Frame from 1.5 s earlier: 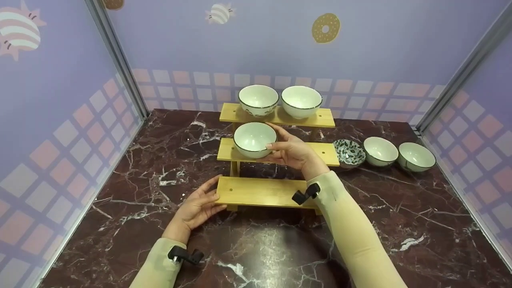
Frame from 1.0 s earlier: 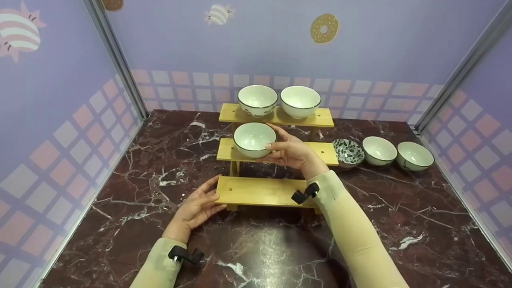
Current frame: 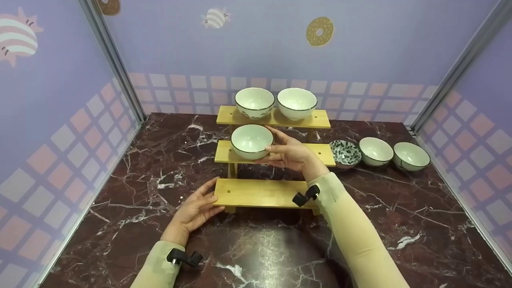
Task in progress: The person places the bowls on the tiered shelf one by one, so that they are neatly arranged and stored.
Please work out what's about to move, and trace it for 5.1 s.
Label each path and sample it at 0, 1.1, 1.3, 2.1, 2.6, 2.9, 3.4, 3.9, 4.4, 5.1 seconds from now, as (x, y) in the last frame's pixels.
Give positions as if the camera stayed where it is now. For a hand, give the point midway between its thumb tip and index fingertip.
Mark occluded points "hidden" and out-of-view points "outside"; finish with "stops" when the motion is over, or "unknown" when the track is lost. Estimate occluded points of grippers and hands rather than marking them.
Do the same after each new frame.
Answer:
right hand: (263, 134) (292, 143) (302, 145) (344, 152) (377, 156) (395, 158) (413, 162) (412, 158) stops

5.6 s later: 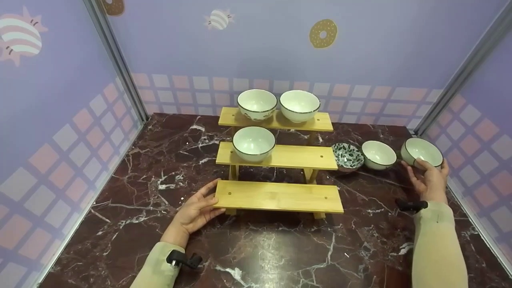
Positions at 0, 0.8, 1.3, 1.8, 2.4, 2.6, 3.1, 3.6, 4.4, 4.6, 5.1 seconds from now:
pale green bowl with dark rim: (421, 154) (416, 148) (406, 145) (385, 145) (357, 145) (350, 144) (330, 144) (313, 146) (302, 146) stops
right hand: (423, 154) (421, 149) (415, 145) (393, 144) (366, 142) (358, 140) (339, 139) (321, 140) (311, 140) stops

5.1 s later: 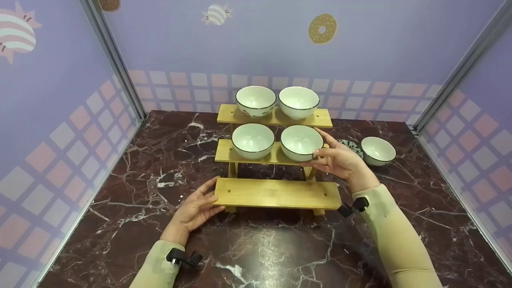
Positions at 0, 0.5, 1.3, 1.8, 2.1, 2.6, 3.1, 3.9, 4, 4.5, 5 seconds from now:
right hand: (311, 137) (313, 138) (330, 140) (348, 143) (359, 145) (374, 146) (384, 154) stops

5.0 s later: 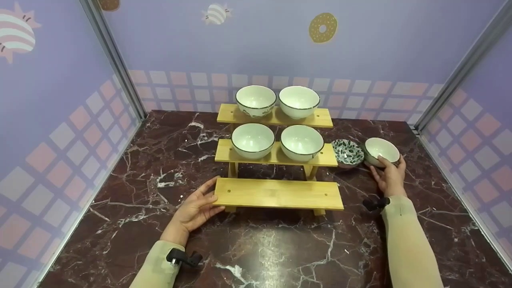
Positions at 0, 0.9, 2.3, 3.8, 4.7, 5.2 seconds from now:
white bowl with dark rim: (382, 152) (387, 156) (361, 171) (292, 185) (257, 185) (252, 184)
right hand: (385, 151) (394, 154) (371, 167) (301, 177) (266, 176) (261, 175)

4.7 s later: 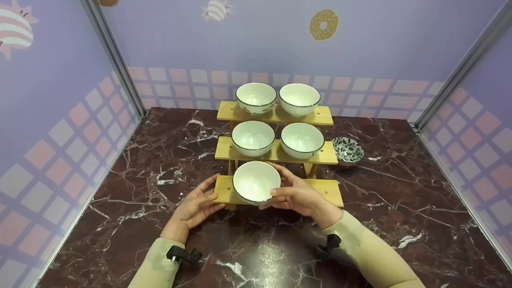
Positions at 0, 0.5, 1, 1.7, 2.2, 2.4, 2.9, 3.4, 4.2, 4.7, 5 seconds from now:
right hand: (266, 173) (261, 173) (261, 173) (271, 172) (288, 168) (298, 163) (340, 142) (363, 132) (371, 142) (361, 149) (358, 150)

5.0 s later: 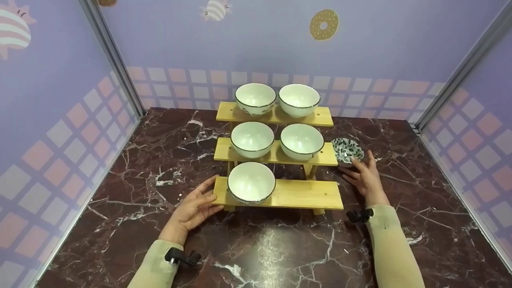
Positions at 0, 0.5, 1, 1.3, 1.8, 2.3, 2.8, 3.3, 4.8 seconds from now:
green leaf-patterned bowl: (347, 151) (348, 151) (349, 152) (349, 152) (351, 152) (361, 157) (371, 165) (366, 176) (306, 186)
right hand: (358, 151) (355, 151) (356, 152) (357, 152) (361, 152) (370, 154) (383, 162) (378, 171) (317, 177)

